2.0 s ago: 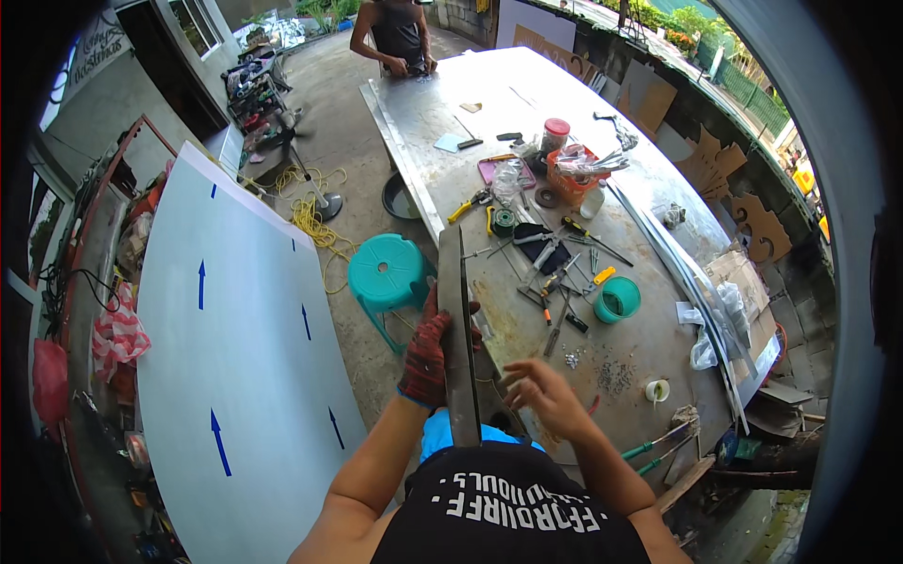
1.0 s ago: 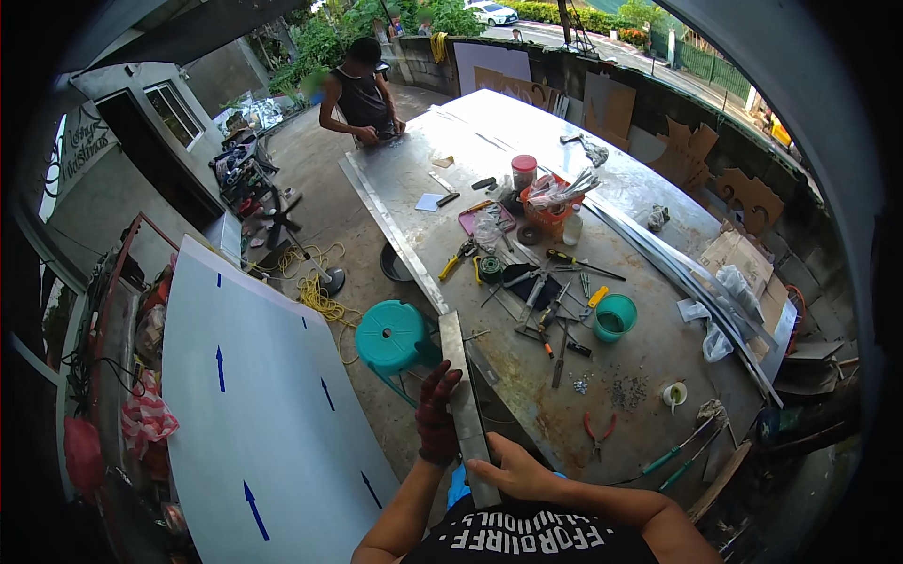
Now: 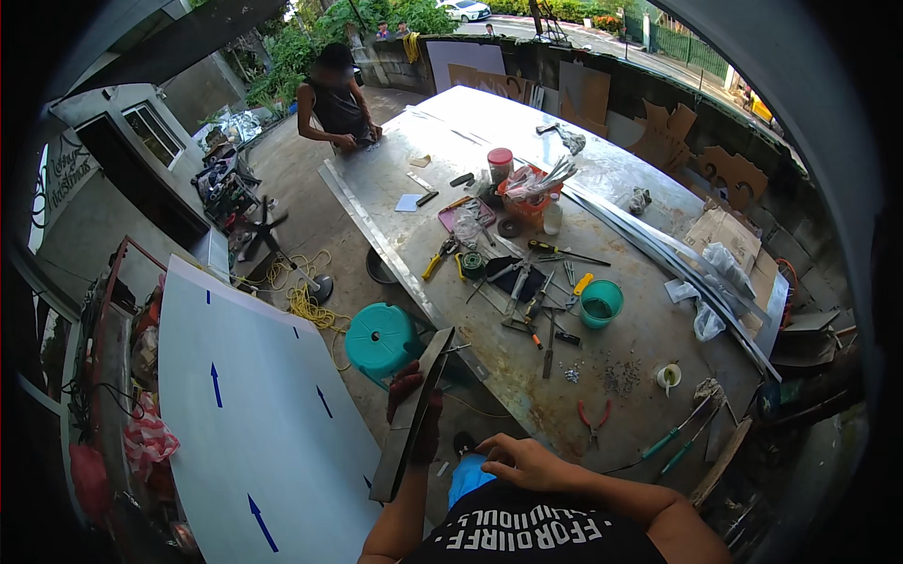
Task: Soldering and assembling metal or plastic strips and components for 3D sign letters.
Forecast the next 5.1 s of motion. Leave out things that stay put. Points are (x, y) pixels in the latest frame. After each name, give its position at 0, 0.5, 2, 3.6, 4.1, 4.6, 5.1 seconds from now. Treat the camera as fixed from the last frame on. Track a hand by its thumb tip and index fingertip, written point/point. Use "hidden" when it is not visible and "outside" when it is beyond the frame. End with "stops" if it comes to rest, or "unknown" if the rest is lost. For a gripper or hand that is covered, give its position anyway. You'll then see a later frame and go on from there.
left hand: (440, 394)/(420, 377) (437, 394)/(418, 375) (441, 397)/(423, 380) (453, 405)/(434, 384) (447, 406)/(436, 385) (454, 405)/(439, 383) (457, 407)/(438, 388)
right hand: (484, 469)/(481, 451) (512, 443)/(513, 424) (516, 451)/(516, 435) (516, 457)/(517, 439) (511, 458)/(513, 441) (512, 454)/(515, 439) (516, 454)/(519, 437)

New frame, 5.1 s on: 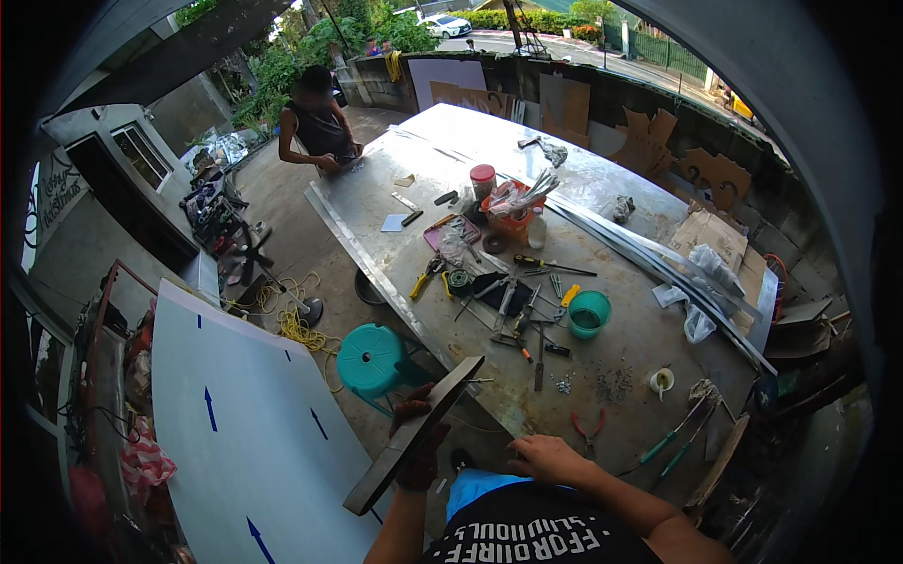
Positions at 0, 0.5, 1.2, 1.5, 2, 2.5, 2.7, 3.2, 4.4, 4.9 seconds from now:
metal channel letter piece: (415, 434) (408, 434) (443, 442) (448, 447) (457, 451) stops
left hand: (448, 424)/(428, 406) (433, 421)/(420, 406) (480, 432)/(463, 414) (486, 434)/(468, 417) (496, 441)/(480, 424) (496, 446)/(483, 424) stops
right hand: (511, 467)/(513, 450) (514, 471)/(516, 455) (500, 437)/(498, 424) (493, 440)/(493, 431) (502, 444)/(505, 440) stops

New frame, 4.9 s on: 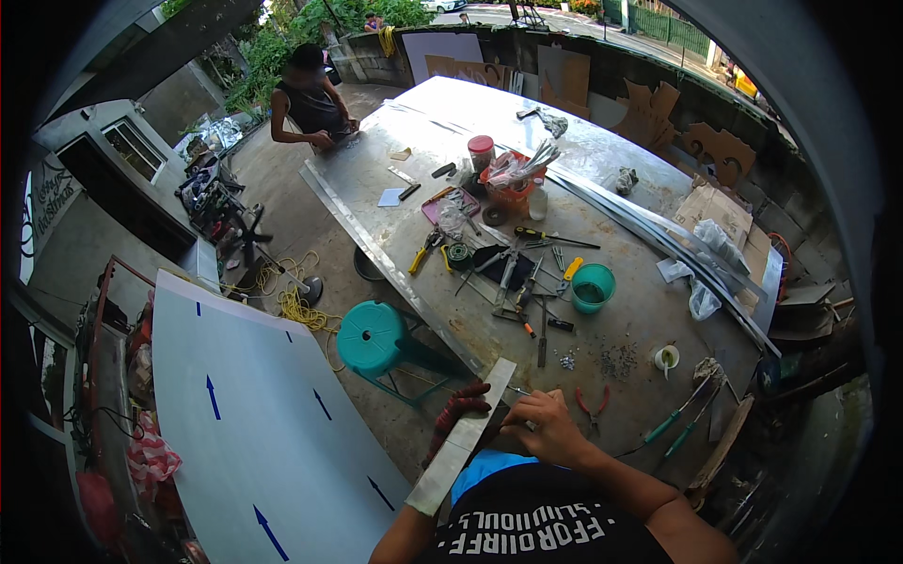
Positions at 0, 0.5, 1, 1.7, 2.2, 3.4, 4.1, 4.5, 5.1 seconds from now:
metal channel letter piece: (463, 436) (464, 438) (461, 439) (461, 438) (461, 435) (445, 414) (460, 399) (460, 396) (448, 396)
left hand: (500, 432)/(488, 408) (499, 433)/(489, 410) (499, 434)/(486, 411) (495, 433)/(484, 410) (497, 430)/(484, 407) (486, 417)/(463, 389) (487, 407)/(475, 375) (484, 400)/(468, 374) (472, 401)/(449, 375)
right hand: (505, 432)/(508, 428) (507, 436)/(512, 431) (505, 436)/(508, 431) (502, 437)/(505, 428) (502, 432)/(505, 425) (542, 401)/(546, 389) (548, 390)/(547, 381) (541, 390)/(543, 377) (577, 381)/(579, 372)

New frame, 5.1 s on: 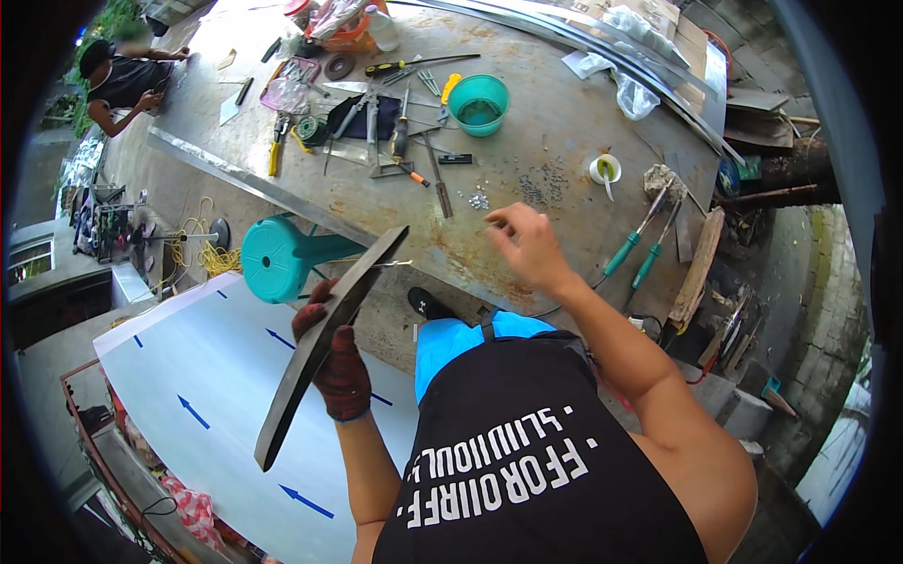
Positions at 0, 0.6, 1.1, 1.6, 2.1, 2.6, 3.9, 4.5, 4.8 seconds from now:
metal channel letter piece: (323, 337) (298, 355) (298, 366) (298, 377) (300, 375) (309, 381) (308, 387) (309, 377) (311, 373)
left hand: (350, 334)/(318, 305) (315, 352)/(282, 332) unknown
right hand: (492, 233)/(492, 220) (508, 210)/(508, 206) (494, 209)/(493, 201) (494, 208)/(496, 203) (499, 181)/(498, 173) (381, 265)/(374, 259) (382, 267)/(368, 265) (367, 276)/(362, 271) (362, 278)/(360, 271)

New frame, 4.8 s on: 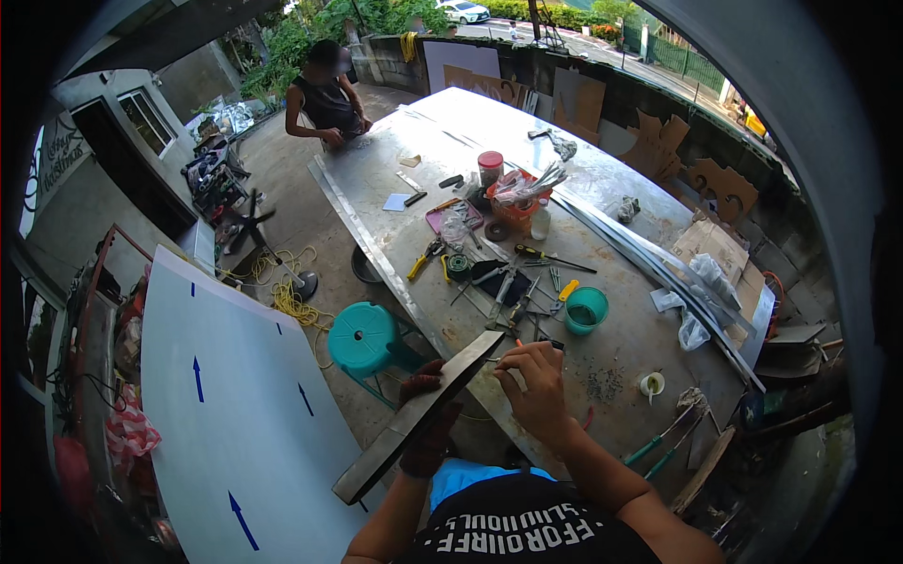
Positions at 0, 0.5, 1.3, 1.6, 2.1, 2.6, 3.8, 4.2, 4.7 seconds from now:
left hand: (464, 405)/(436, 382) (462, 401)/(436, 380) (464, 403)/(435, 382) (462, 401)/(435, 376) (466, 399)/(439, 377) (472, 406)/(441, 379) (468, 393)/(434, 366) (478, 394)/(440, 362) (480, 405)/(443, 370)
right hand: (498, 375)/(504, 369) (507, 369)/(509, 363) (503, 376)/(508, 369) (501, 370)/(503, 362) (490, 367)/(493, 358) (487, 365)/(495, 356) (501, 353)/(508, 347) (503, 347)/(510, 340) (496, 352)/(500, 345)

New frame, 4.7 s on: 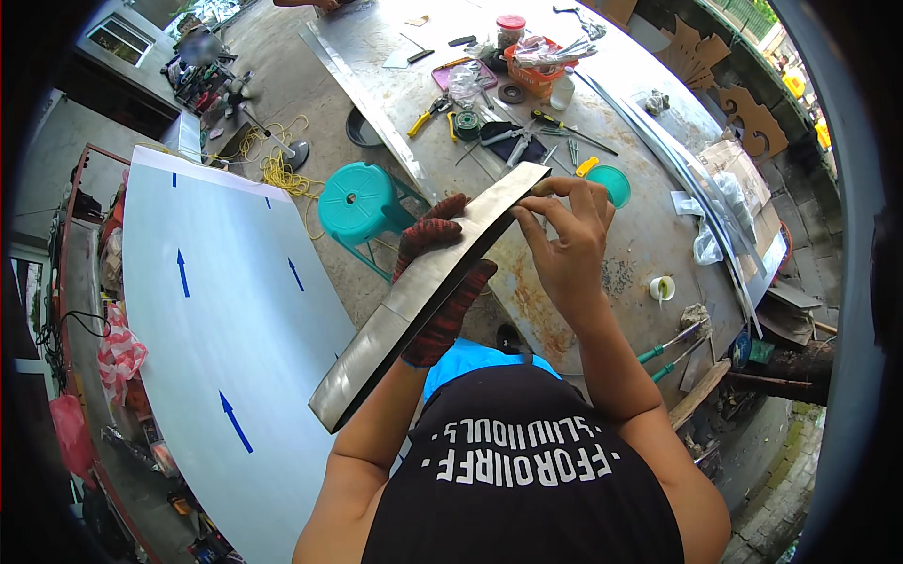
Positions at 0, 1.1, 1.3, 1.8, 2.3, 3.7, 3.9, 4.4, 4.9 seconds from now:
metal channel letter piece: (426, 292) (412, 212) (425, 214) (420, 203) (400, 220) (372, 241) (371, 240) (381, 230) (389, 228)
left hand: (496, 279)/(454, 230) (465, 203)/(432, 162) (476, 203)/(446, 157) (474, 198)/(442, 155) (457, 212)/(422, 167) (425, 227)/(388, 193) (424, 224)/(387, 190) (425, 219)/(392, 183) (421, 216)/(406, 180)
right hand: (518, 214)/(524, 206) (650, 305)/(650, 304) (650, 306)/(650, 305) (633, 292)/(634, 289) (613, 293)/(615, 290) (573, 296)/(573, 291) (569, 296)/(569, 291) (569, 304)/(570, 299) (580, 315)/(583, 312)

